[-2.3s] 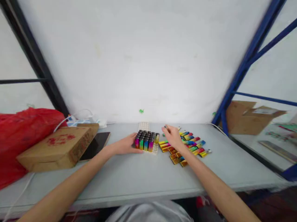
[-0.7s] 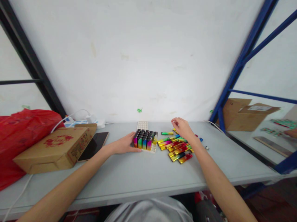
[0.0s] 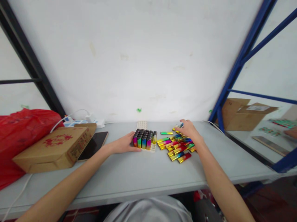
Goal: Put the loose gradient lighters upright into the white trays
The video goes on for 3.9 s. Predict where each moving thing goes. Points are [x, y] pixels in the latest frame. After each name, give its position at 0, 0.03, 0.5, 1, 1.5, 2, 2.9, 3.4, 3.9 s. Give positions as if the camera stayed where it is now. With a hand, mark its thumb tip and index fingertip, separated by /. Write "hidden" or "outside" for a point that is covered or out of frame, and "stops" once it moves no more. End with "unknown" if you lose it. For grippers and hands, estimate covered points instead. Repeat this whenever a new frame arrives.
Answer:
blue-gold gradient lighter: [179, 126] [179, 125] [164, 123] [164, 129] [162, 128] [156, 136] stops
green-gold gradient lighter: [167, 133] [167, 133] [167, 133] [167, 133] [167, 133] [167, 133] [167, 133] [167, 133] [168, 125]
right hand: [175, 128]/[179, 121] [175, 127]/[178, 120] [162, 125]/[163, 117] [162, 121]/[164, 132] [161, 121]/[157, 130] [154, 131]/[158, 135] [152, 137]/[160, 140] [169, 132]/[169, 130] [167, 125]/[169, 124]

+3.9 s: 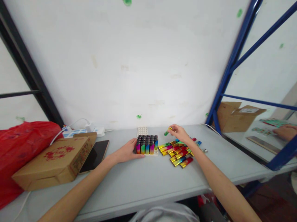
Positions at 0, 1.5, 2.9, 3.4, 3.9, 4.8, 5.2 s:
green-gold gradient lighter: [168, 131] [166, 134] [156, 147] stops
red-gold gradient lighter: hidden hidden hidden [175, 133] [173, 133] [167, 130] [164, 134]
right hand: [168, 130]/[169, 130] [159, 132]/[167, 138] [154, 148]/[161, 149] [175, 131]/[172, 130] [173, 134]/[174, 135] [163, 127]/[163, 133] [159, 133]/[165, 140]

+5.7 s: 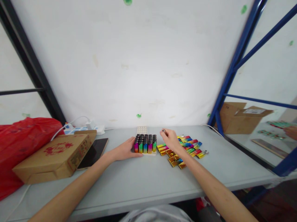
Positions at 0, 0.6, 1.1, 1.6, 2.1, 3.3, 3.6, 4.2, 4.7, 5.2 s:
white tray filled with lighters: [145, 147] [145, 147] [145, 147] [145, 147] [145, 147] [159, 137] [160, 134] [159, 130] stops
white slotted tray: [142, 130] [142, 130] [142, 130] [142, 130] [142, 130] [142, 130] [142, 130] [142, 130] [142, 130] [154, 144]
red-gold gradient lighter: [164, 131] [165, 133] [163, 132] [155, 147] [155, 148] [167, 137] [168, 134] [165, 130] stops
right hand: [160, 131]/[166, 138] [160, 133]/[165, 139] [158, 132]/[159, 136] [152, 145]/[153, 144] [155, 138]/[156, 140] [167, 128]/[168, 132] [164, 141]/[165, 124] [165, 135]/[166, 121] [185, 127]/[184, 119] unknown

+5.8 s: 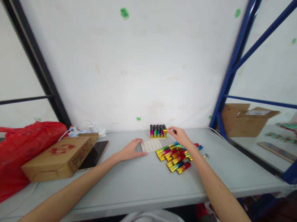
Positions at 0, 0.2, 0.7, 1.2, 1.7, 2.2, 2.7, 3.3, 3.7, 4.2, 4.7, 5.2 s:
white slotted tray: [151, 146] [148, 146] [148, 151] stops
gold gradient lighter: [168, 131] [166, 133] [163, 131] [159, 135] [158, 135] [146, 143] [142, 145] stops
blue-gold gradient lighter: hidden hidden hidden hidden hidden hidden hidden [180, 140] [177, 136] [166, 135] [159, 139] [158, 139]
left hand: [147, 154]/[144, 143] [142, 153]/[141, 143] [141, 161]/[142, 147] [145, 162]/[145, 149] stops
right hand: [167, 130]/[167, 132] [165, 128]/[167, 133] [159, 129]/[165, 137] [156, 133]/[161, 141] [155, 134]/[160, 140] [147, 139]/[151, 143] [143, 145]/[145, 146] [179, 141]/[176, 139] [176, 137]/[176, 138] [162, 128]/[163, 136] [152, 136]/[160, 145] [152, 138]/[157, 144]

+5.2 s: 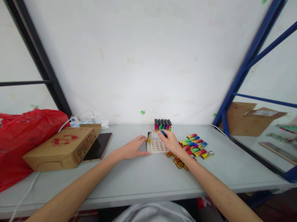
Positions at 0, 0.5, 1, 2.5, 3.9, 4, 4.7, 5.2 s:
blue-gold gradient lighter: [164, 134] [156, 142] [149, 140] [149, 137] stops
blue-gold gradient lighter: hidden hidden hidden [184, 140] [170, 129] [169, 133] [165, 135] [157, 141]
right hand: [158, 132]/[163, 138] [153, 137]/[158, 142] [150, 139]/[152, 141] [184, 142]/[181, 139] [166, 127]/[167, 131] [162, 132]/[167, 135] [160, 134]/[164, 139] [155, 137]/[160, 141]

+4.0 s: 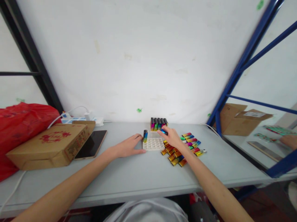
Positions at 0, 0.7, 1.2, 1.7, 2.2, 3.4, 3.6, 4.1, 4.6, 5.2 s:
blue-gold gradient lighter: [164, 131] [161, 133] [153, 139] [147, 139] stops
green-gold gradient lighter: hidden hidden hidden hidden hidden [166, 125] [163, 130] [161, 129] [150, 141] [147, 142]
right hand: [158, 130]/[162, 134] [156, 133]/[160, 137] [150, 135]/[155, 140] [145, 140]/[149, 141] [169, 132]/[169, 133] [163, 125]/[164, 130] [158, 127]/[163, 135] [156, 129]/[159, 135] [148, 138]/[153, 142] [144, 144]/[148, 145]

